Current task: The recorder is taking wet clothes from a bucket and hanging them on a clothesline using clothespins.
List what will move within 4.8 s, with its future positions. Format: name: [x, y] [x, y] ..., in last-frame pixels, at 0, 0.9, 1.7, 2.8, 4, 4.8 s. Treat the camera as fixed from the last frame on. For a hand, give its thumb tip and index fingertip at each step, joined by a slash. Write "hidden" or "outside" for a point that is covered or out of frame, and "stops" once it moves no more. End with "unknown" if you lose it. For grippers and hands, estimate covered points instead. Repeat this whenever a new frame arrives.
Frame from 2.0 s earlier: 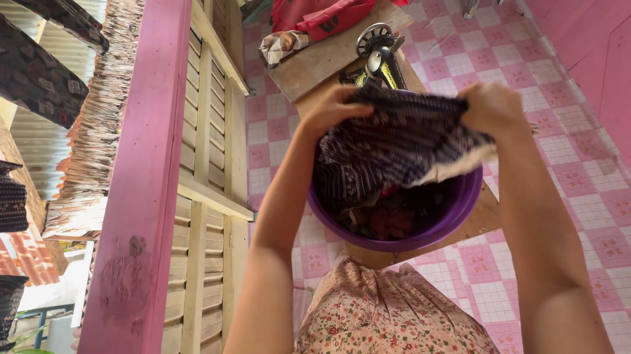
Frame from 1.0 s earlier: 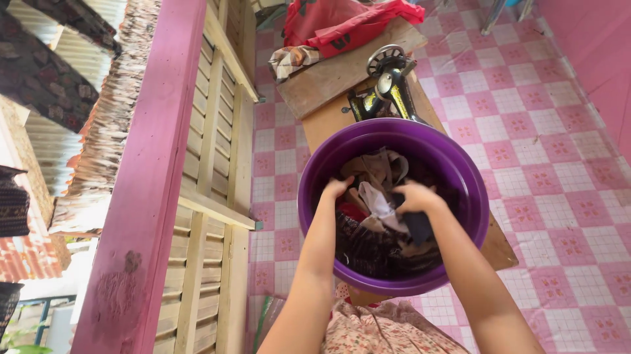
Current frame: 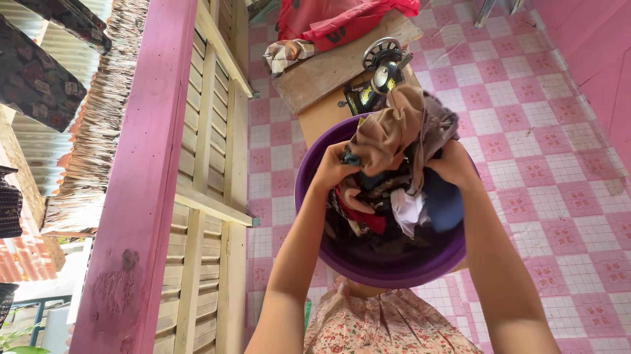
navy patterned shorts with tan waistband: [380, 251] hidden hidden [333, 158] [321, 177] [19, 156]
small black dinosaur-print shorts: hidden [335, 202] [370, 162] hidden hidden hidden
bundle of tan, white and blue clothes: [399, 157] [398, 216] [405, 222] [405, 222] [405, 222] hidden
left hand: [359, 168]/[364, 151] [349, 213]/[342, 198] [323, 147]/[307, 117] [305, 95]/[304, 84] [218, 179]/[235, 164] outside
right hand: [421, 164]/[421, 147] [383, 228]/[378, 179] [406, 160]/[402, 152] [381, 130]/[382, 128] [387, 89]/[389, 65] [80, 69]/[71, 52]

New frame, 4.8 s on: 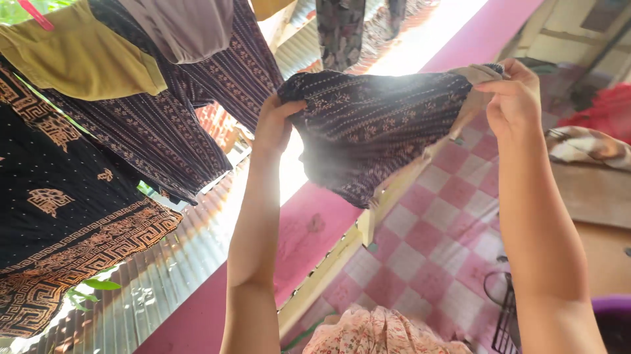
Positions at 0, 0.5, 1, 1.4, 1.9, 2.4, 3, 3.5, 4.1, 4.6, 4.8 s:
navy patterned shorts with tan waistband: [380, 128] [393, 53] outside outside outside outside outside outside outside outside outside
left hand: [302, 105]/[301, 86] outside outside unknown
right hand: [478, 85]/[492, 69] outside outside outside outside outside outside outside outside outside outside

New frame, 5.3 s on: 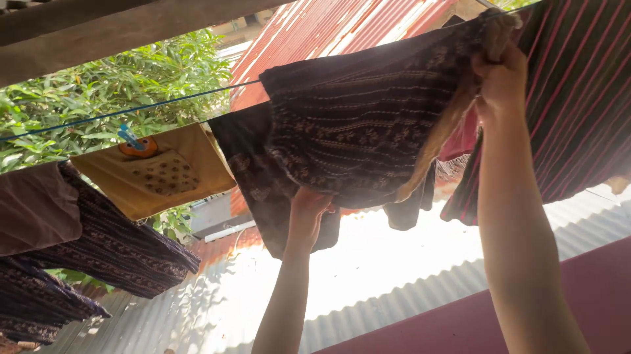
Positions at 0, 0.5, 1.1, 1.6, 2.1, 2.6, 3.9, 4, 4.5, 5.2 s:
navy patterned shorts with tan waistband: [375, 123] hidden hidden hidden [400, 139] [400, 139] [400, 139] [400, 139] hidden hidden
red clothespin: hidden hidden hidden outside [46, 255] [411, 36] hidden hidden hidden hidden
left hand: [327, 197]/[323, 183] [209, 251]/[211, 233] outside outside [86, 302]/[105, 278] [278, 171]/[268, 142] outside outside unknown

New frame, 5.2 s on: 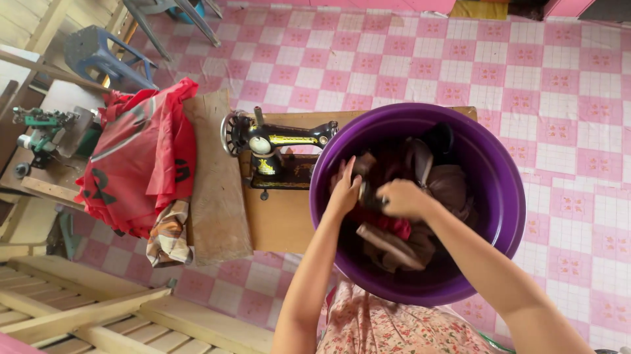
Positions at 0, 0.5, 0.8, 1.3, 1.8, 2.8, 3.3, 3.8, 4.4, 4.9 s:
black dinosaur-print shirt: hidden hidden [365, 199] [365, 168] [394, 168] [379, 171] [367, 194] [320, 210] outside outside
small black dinosaur-print shorts: [373, 194] [410, 255] stops
maroon garment: hidden [408, 196] [400, 186] [444, 169] [469, 220] stops
left hand: [362, 181]/[355, 162] [376, 249]/[388, 237] [367, 214]/[361, 212] [340, 171]/[338, 167] [332, 179]/[324, 181] [270, 189]/[274, 178] [287, 202]/[293, 196] [227, 279]/[217, 265] outside outside
right hand: [387, 206]/[382, 197] [392, 173]/[392, 168] [399, 171]/[395, 164] [431, 160]/[423, 132] [449, 129]/[430, 121] [450, 156]/[449, 136] [381, 233]/[364, 190] [351, 135]/[339, 139] outside outside

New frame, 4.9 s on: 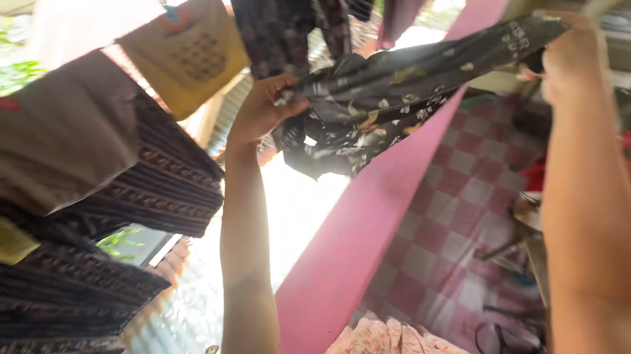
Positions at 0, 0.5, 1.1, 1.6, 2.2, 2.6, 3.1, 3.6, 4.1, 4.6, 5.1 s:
black dinosaur-print shirt: [385, 103] [270, 40] [237, 10] [170, 79] [73, 99] [46, 160] stops
left hand: [307, 101]/[304, 89] outside outside outside outside [241, 131]/[209, 105] [521, 225]/[539, 204] outside outside outside outside
right hand: [534, 32]/[516, 31] outside outside outside outside [259, 74]/[252, 21] [610, 232]/outside outside outside unknown

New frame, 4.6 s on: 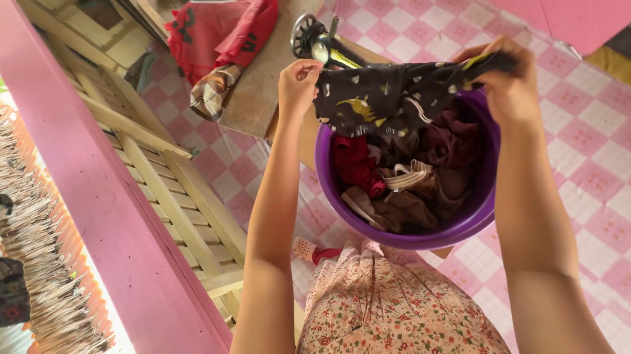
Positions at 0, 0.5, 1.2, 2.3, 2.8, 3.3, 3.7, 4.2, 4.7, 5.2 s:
small black dinosaur-print shorts: [394, 96] [294, 107] [59, 174] outside outside outside outside outside outside outside
left hand: [318, 67]/[322, 64] [272, 64]/[272, 55] [63, 183]/[66, 172] unknown
right hand: [473, 74]/[481, 65] [340, 134]/[322, 58] [61, 108]/[47, 104] unknown

